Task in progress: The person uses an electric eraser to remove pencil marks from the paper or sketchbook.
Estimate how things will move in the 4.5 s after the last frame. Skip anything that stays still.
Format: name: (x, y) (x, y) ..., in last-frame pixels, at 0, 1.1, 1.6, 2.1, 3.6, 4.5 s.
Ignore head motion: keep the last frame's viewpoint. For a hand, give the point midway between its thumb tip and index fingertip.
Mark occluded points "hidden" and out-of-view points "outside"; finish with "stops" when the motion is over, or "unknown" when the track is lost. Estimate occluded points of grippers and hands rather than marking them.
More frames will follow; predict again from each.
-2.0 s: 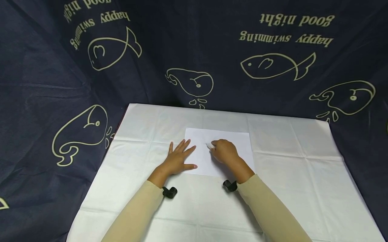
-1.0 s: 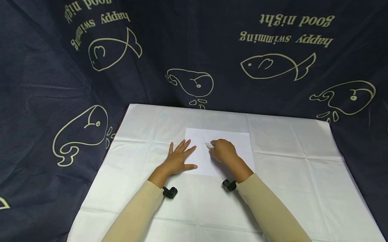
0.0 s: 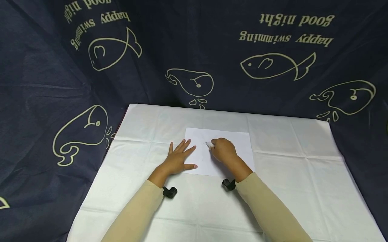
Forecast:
right hand: (214, 145) (213, 146) (212, 146) (211, 146) (222, 146) (220, 145)

